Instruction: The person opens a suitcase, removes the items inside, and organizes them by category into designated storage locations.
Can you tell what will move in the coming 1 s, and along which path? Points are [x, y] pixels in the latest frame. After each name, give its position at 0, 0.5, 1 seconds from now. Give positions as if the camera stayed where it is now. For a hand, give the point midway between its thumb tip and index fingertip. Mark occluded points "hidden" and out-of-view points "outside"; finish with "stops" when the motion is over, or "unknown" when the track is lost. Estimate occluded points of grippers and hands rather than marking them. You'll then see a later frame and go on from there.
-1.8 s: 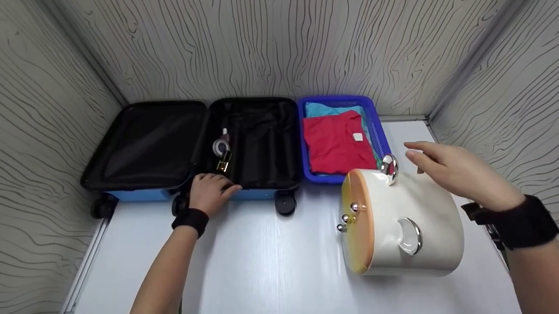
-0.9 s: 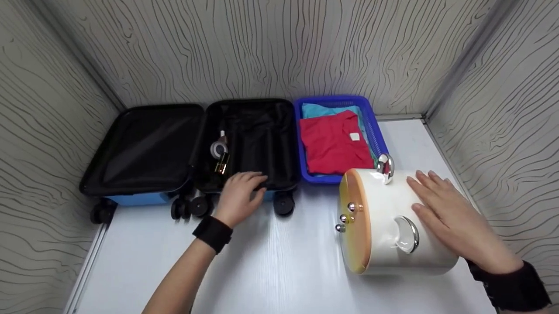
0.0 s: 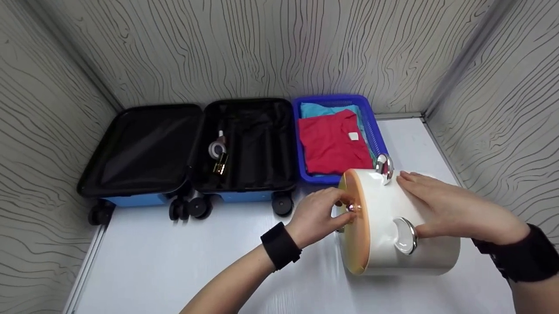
left hand: [361, 216] [359, 217] [344, 218]

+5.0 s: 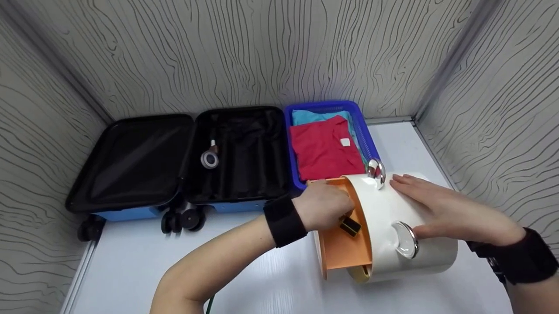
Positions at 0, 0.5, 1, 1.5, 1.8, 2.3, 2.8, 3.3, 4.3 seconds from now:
orange drawer: [341, 234] [341, 234] [341, 234] [341, 234] [337, 223] [348, 222] [356, 224] stops
left hand: [349, 222] [347, 225] [346, 213] [313, 228] [319, 228] [339, 225] [358, 226] [356, 228] [347, 236]

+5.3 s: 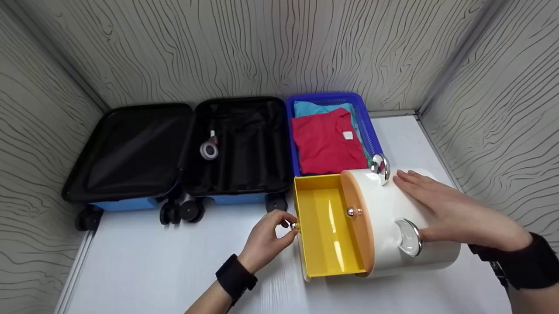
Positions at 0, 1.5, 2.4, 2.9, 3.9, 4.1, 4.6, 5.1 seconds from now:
small round cosmetic jar: [209, 150] [209, 150] hidden hidden [242, 151] [269, 157] [324, 199] [332, 223]
left hand: [304, 234] [224, 159] [220, 156] [215, 162] [250, 163] [276, 167] [330, 206] [335, 225]

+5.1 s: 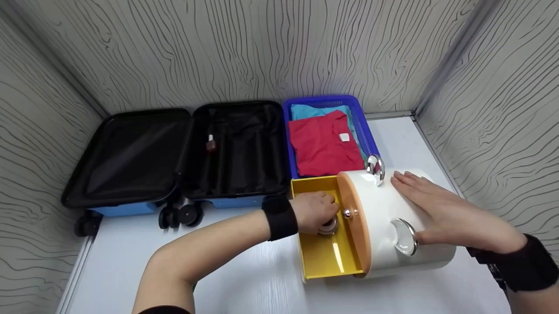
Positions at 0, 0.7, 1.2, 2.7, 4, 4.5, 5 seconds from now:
yellow drawer: [328, 237] [328, 237] [328, 237] [339, 227] [351, 228] stops
left hand: [333, 227] [340, 234] [306, 206] [333, 234] [341, 237] [344, 239] [332, 240]

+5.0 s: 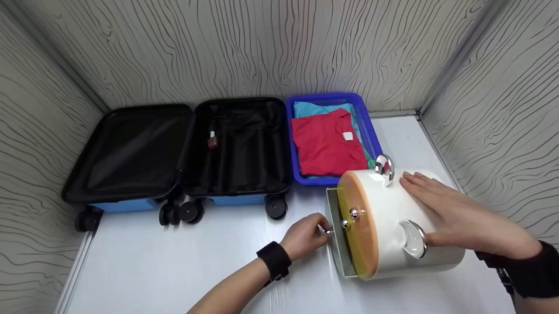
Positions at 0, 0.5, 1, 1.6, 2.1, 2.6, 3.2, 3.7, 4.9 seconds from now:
gray-green drawer: [341, 235] [326, 234] stops
left hand: [333, 240] [306, 242] [295, 225] [256, 171] [241, 160] [236, 156] unknown

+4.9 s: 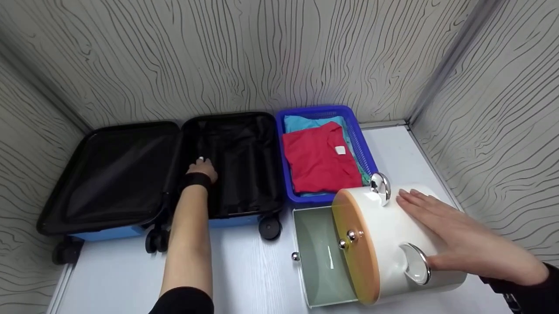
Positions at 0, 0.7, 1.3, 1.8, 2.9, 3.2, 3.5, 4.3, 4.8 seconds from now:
gray-green drawer: [323, 256] [323, 256] [323, 256] [323, 256] [323, 256] [323, 256] [323, 256] [334, 254] [342, 255]
nail polish bottle with white cap: [201, 160] [239, 179] [303, 211] hidden [329, 284] [329, 284] [329, 284] [329, 284] hidden
left hand: [217, 177] [215, 182] [306, 224] [326, 265] [308, 250] [299, 259] [302, 265] [325, 261] [340, 259]

